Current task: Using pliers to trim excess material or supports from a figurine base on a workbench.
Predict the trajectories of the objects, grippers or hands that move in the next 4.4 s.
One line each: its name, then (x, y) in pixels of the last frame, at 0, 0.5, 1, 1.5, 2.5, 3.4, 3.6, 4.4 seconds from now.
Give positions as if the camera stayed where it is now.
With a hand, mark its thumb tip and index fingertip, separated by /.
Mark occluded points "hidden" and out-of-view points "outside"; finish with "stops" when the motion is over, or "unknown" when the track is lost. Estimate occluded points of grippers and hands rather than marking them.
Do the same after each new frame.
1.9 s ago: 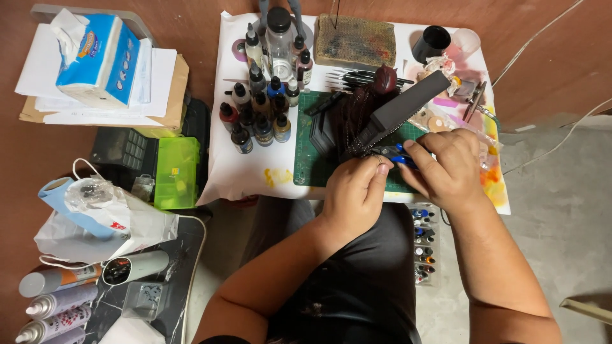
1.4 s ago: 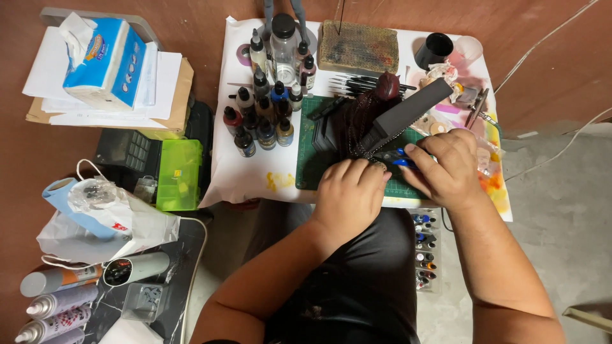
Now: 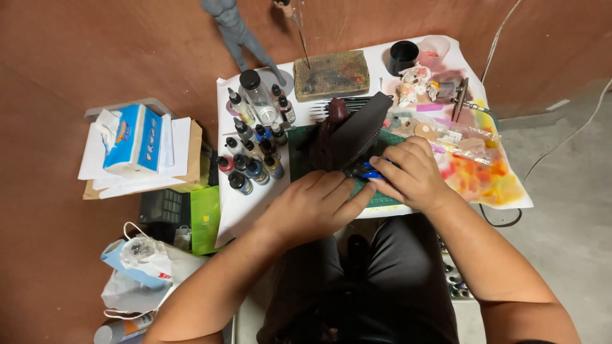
left hand: (343, 191)/(370, 186) (362, 179)/(362, 185) (372, 145)/(352, 178) (374, 142)/(350, 163) (374, 147)/(359, 160) (364, 133)/(353, 158) (363, 134)/(355, 155) (389, 152)/(380, 154)

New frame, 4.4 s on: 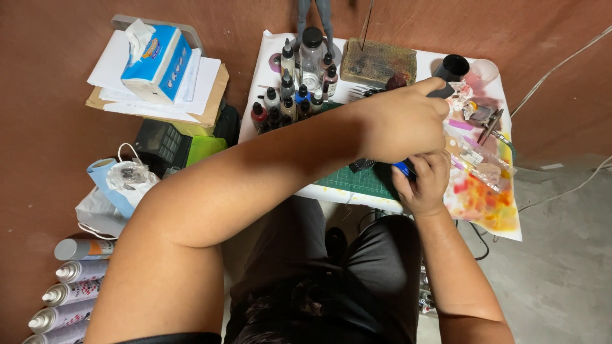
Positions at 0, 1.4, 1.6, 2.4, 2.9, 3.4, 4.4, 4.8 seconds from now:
blue-handled pliers: (403, 167) (400, 167) (400, 167) (400, 169) (400, 169) (403, 170) (391, 148) (393, 147)
thin metal chain: hidden (357, 160) (357, 157) (356, 149) (364, 151) (368, 153) (367, 140) (368, 138)
left hand: (436, 148)/(427, 147) (336, 121)/(350, 120) (335, 105)/(347, 105) (337, 105)/(349, 116) (358, 160)/(365, 162) (367, 167)/(372, 166) (367, 151)/(366, 144) (367, 150)/(367, 142)
right hand: (395, 168)/(409, 153) (394, 173)/(409, 156) (395, 174)/(409, 157) (394, 174)/(408, 157) (394, 174)/(408, 158) (396, 176)/(411, 159) (398, 154)/(404, 141) (401, 150)/(405, 141)

